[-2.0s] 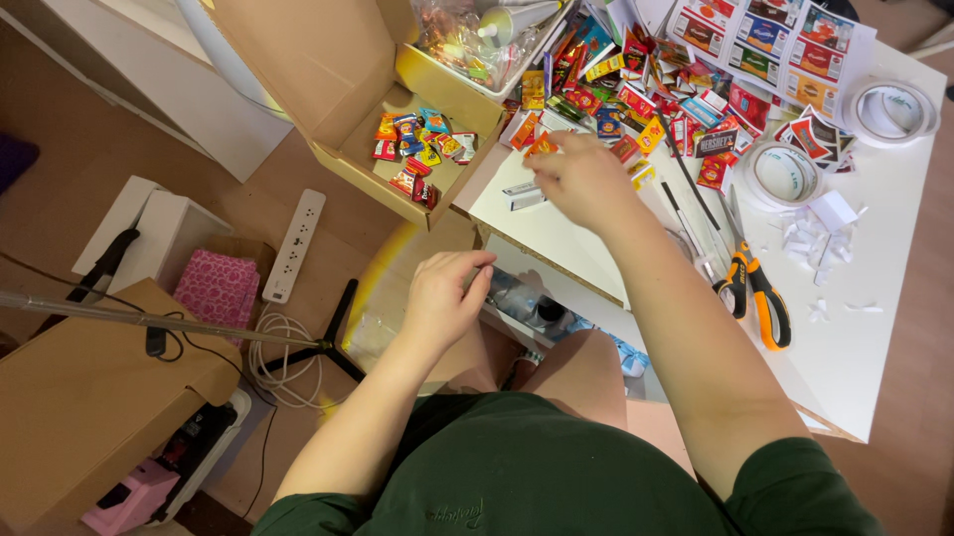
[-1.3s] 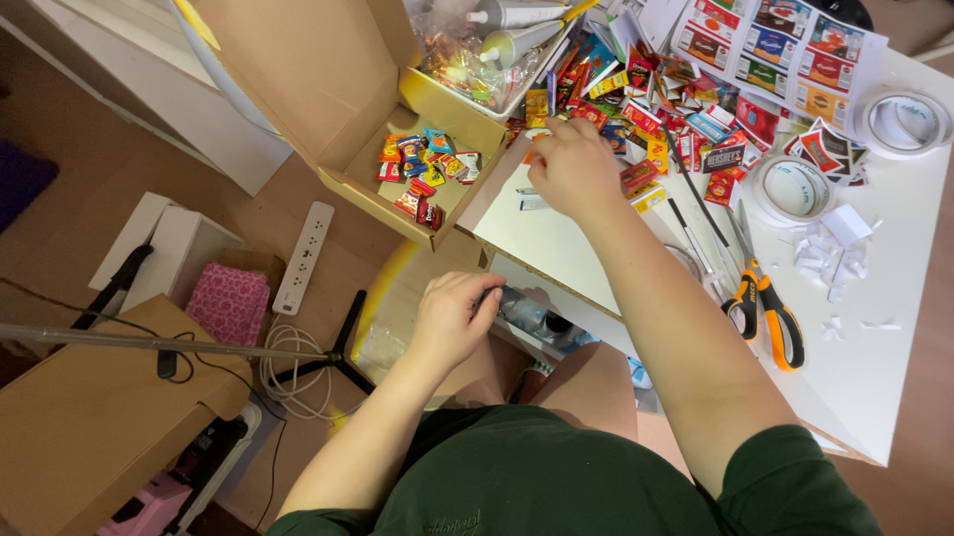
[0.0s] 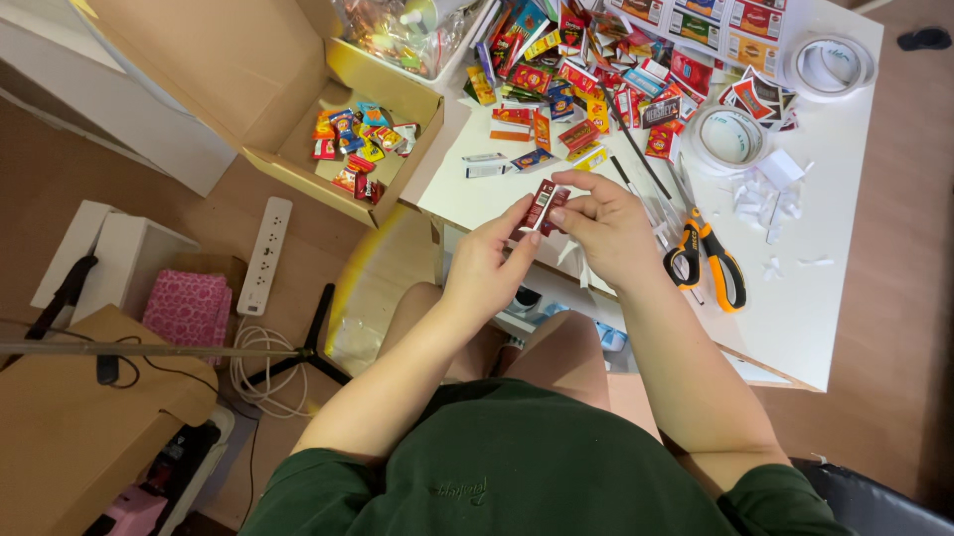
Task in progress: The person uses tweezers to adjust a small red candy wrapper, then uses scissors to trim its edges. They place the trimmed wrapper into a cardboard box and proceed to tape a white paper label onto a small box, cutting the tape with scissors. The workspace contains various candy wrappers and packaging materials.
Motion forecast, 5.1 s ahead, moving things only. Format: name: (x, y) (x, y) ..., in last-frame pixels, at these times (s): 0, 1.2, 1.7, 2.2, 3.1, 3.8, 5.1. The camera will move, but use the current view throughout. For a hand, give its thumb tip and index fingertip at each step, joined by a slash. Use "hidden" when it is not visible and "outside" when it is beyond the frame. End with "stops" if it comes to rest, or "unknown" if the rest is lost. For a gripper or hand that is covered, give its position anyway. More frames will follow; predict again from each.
small dark red wrapper with white back: (543, 208) (527, 259) (544, 238) (559, 234) (540, 258) (540, 258) (541, 237)
thin white tape roll: (614, 226) (614, 226) (614, 226) (609, 232) (590, 201) (618, 201) (593, 192)
left hand: (533, 236)/(530, 197) (514, 224)/(523, 232) (540, 286)/(547, 242) (535, 274)/(549, 240) (560, 252)/(556, 240) (552, 253)/(553, 253) (500, 277)/(530, 252)
right hand: (550, 214)/(553, 178) (548, 267)/(543, 226) (562, 235)/(557, 207) (574, 251)/(585, 245) (565, 244)/(578, 230) (586, 239)/(589, 229) (561, 235)/(572, 223)

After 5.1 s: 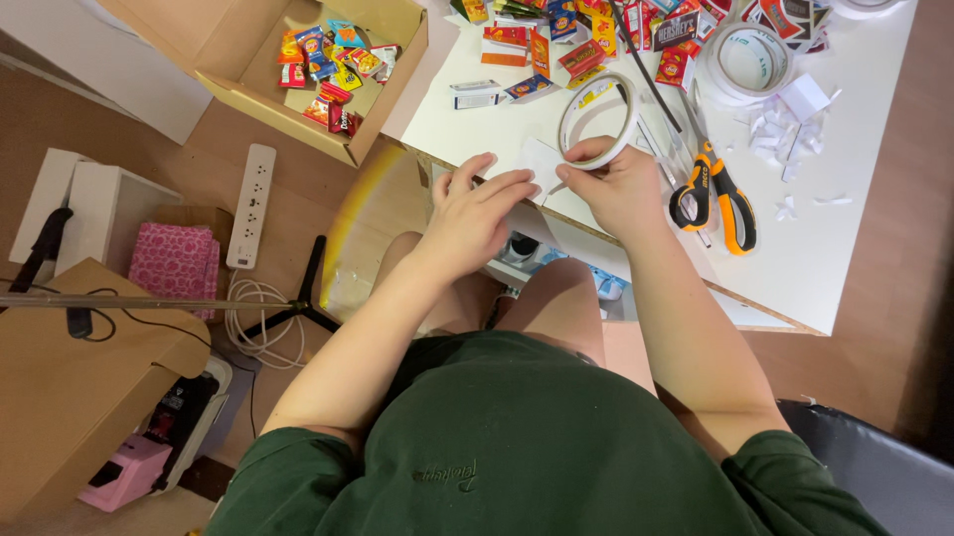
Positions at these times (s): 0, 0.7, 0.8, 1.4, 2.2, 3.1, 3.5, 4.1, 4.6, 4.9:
small dark red wrapper with white back: (540, 164) (536, 162) (535, 161) (537, 155) (562, 145) (556, 181) (561, 181) (566, 185) (560, 182) (559, 180)
thin white tape roll: (598, 121) (591, 123) (588, 121) (575, 119) (626, 114) (606, 189) (627, 193) (680, 148) (636, 120) (649, 104)
left hand: (496, 218)/(527, 190) (499, 218)/(538, 189) (502, 213)/(541, 189) (504, 208)/(543, 189) (562, 204)/(488, 133) (564, 199)/(565, 208) (567, 199)/(564, 210) (558, 201)/(554, 215) (538, 210)/(544, 177) (537, 232)/(547, 196)
right hand: (562, 171)/(574, 157) (562, 172)/(564, 162) (562, 173)/(564, 161) (558, 171)/(560, 157) (578, 162)/(592, 148) (568, 208)/(588, 212) (569, 210)/(592, 220) (577, 179)/(620, 163) (577, 171)/(596, 146) (586, 146)/(604, 127)

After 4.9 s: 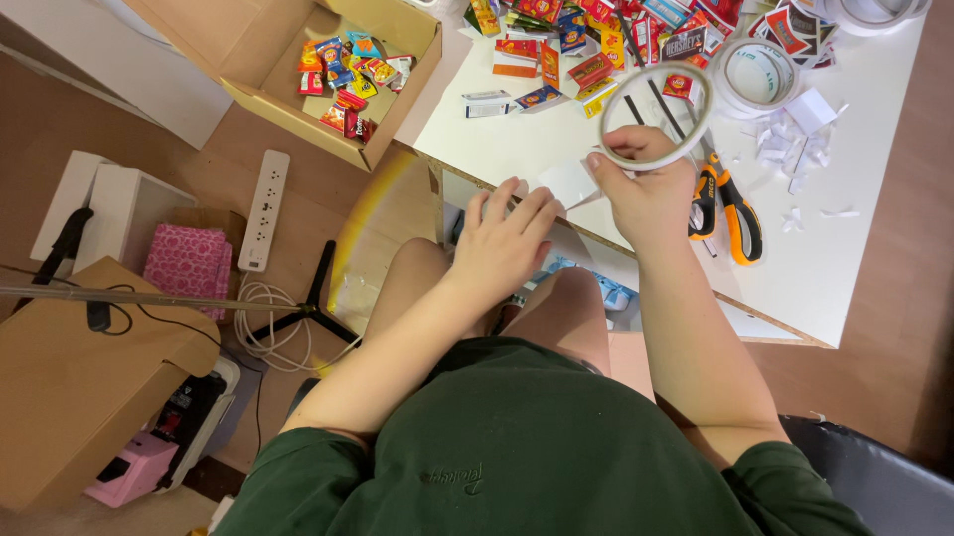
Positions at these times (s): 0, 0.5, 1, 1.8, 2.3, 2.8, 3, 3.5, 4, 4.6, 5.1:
thin white tape roll: (656, 116) (554, 126) (545, 129) (546, 128) (641, 99) (569, 116) (560, 120) (555, 124) (578, 115) (590, 112) (566, 121)
left hand: (545, 240)/(555, 204) (551, 257)/(563, 207) (549, 256)/(562, 206) (544, 243)/(563, 209) (535, 217)/(563, 209) (539, 233)/(563, 209) (541, 235)/(563, 208) (547, 233)/(563, 207) (542, 218)/(560, 205) (550, 218)/(562, 208) (552, 218)/(561, 208)
right hand: (594, 156)/(612, 138) (561, 180)/(565, 162) (560, 182)/(560, 164) (558, 180)/(556, 168) (598, 141)/(601, 136) (563, 173)/(565, 157) (563, 173)/(560, 161) (559, 175)/(559, 167) (550, 161)/(573, 169) (582, 165)/(580, 153) (568, 175)/(577, 155)

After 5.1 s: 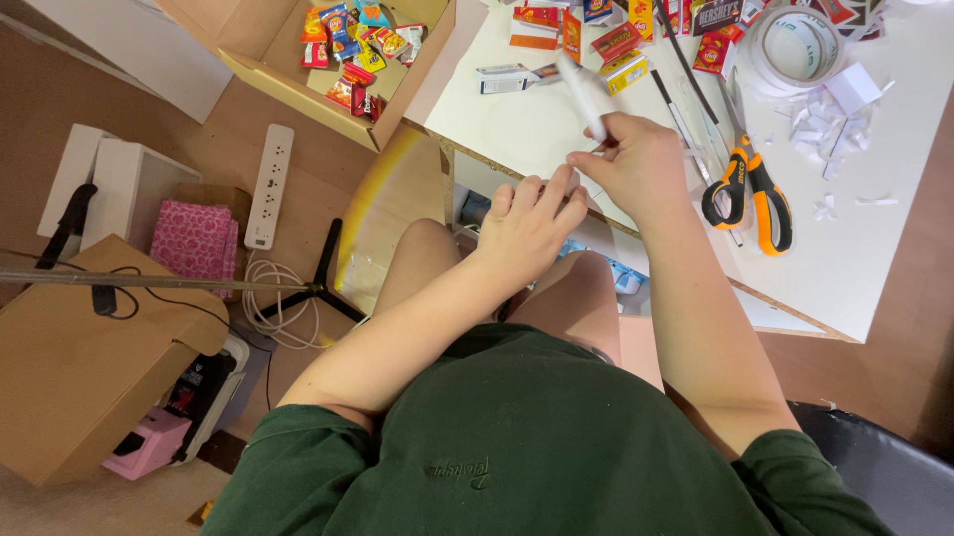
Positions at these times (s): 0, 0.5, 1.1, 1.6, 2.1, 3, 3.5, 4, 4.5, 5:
small dark red wrapper with white back: (586, 183) (582, 177) (574, 215) (572, 223) (553, 190) (564, 162) (559, 157) stops
thin white tape roll: (583, 98) (622, 93) (630, 136) (650, 179) (780, 157) (761, 162) (782, 169) (777, 178) (819, 196) (932, 235)
left hand: (565, 204)/(575, 194) (575, 219)/(559, 181) (574, 186)/(583, 190) (571, 191)/(583, 196) (539, 168)/(549, 169) (558, 148)/(558, 138) (601, 194)/(607, 174) (614, 224)/(617, 218) (692, 180)/(690, 179) (838, 158)/(836, 139)
right hand: (583, 157)/(593, 136) (604, 148)/(605, 134) (592, 179)/(606, 171) (596, 190)/(616, 187) (672, 166)/(715, 157) (683, 165)/(706, 150) (705, 172)/(732, 157) (698, 180)/(720, 167) (733, 192)/(757, 180) (834, 213)/(870, 206)

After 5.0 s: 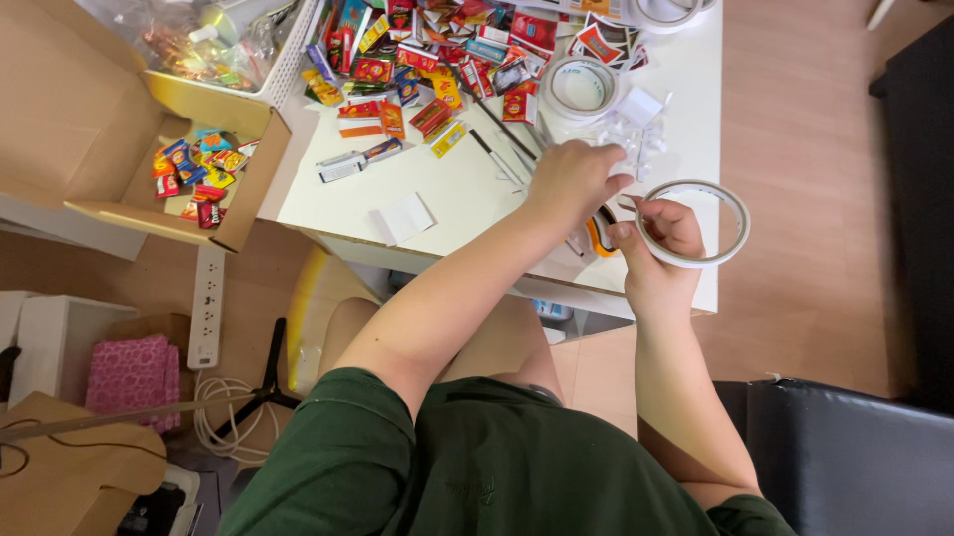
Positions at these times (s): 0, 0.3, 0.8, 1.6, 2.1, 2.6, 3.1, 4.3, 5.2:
small dark red wrapper with white back: (402, 219) (402, 219) (402, 219) (434, 226) (427, 208) (433, 238) (421, 231) (430, 225) (430, 226)
thin white tape roll: (693, 223) (686, 227) (575, 201) (539, 162) (553, 167) (530, 180) (518, 187) (466, 183) (470, 184)
left hand: (625, 176)/(620, 161) (620, 164)/(622, 163) (501, 217)/(510, 207) (423, 238)/(412, 217) (391, 223)/(389, 202) (423, 216)/(440, 186) (427, 289)/(418, 253) (392, 282)/(411, 255) (390, 284)/(414, 258)
right hand: (621, 223)/(642, 212) (613, 229)/(634, 216) (516, 225)/(526, 212) (490, 203)/(498, 193) (499, 202)/(509, 186) (484, 229)/(492, 203) (479, 231)/(482, 206) (445, 238)/(439, 215) (448, 238)/(444, 217)

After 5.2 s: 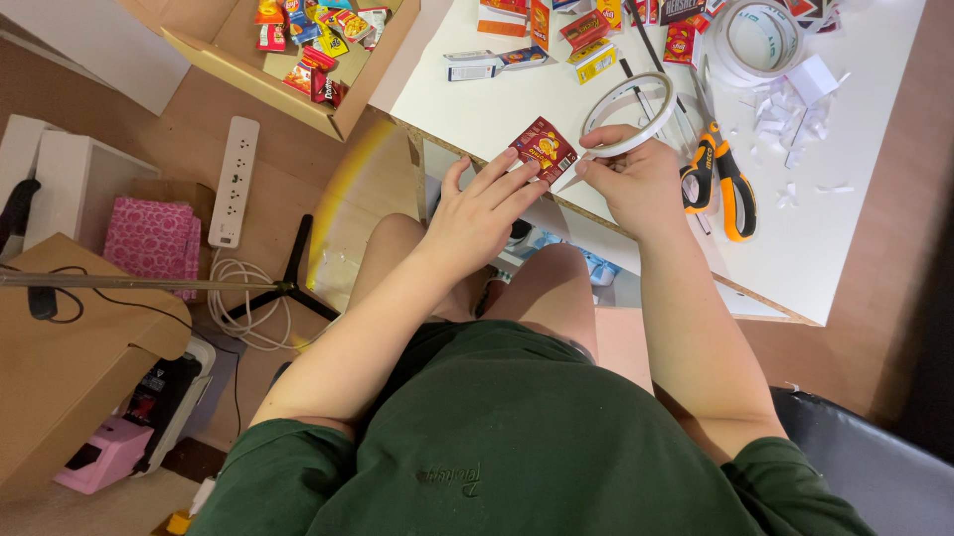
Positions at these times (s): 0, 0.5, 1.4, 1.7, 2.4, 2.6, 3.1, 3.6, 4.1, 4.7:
small dark red wrapper with white back: (544, 150) (544, 151) (542, 149) (541, 149) (543, 152) (546, 147) (561, 172) (527, 200) (533, 198) (519, 191)
thin white tape roll: (628, 113) (627, 114) (609, 103) (591, 104) (580, 102) (612, 93) (628, 115) (585, 141) stops
left hand: (501, 206)/(542, 184) (510, 200)/(548, 188) (528, 199)/(549, 189) (528, 200)/(550, 190) (522, 200)/(553, 186) (525, 211)/(556, 182) (582, 201)/(572, 146) (526, 183)/(528, 189) (537, 180)/(536, 179) (520, 171)/(521, 174)
right hand: (580, 170)/(583, 145) (585, 170)/(581, 146) (588, 157)/(590, 143) (584, 156)/(585, 146) (582, 152)/(587, 138) (589, 147)/(596, 132) (592, 140)/(603, 140) (567, 153)/(569, 157) (702, 190)/(723, 176) (701, 191)/(738, 157)

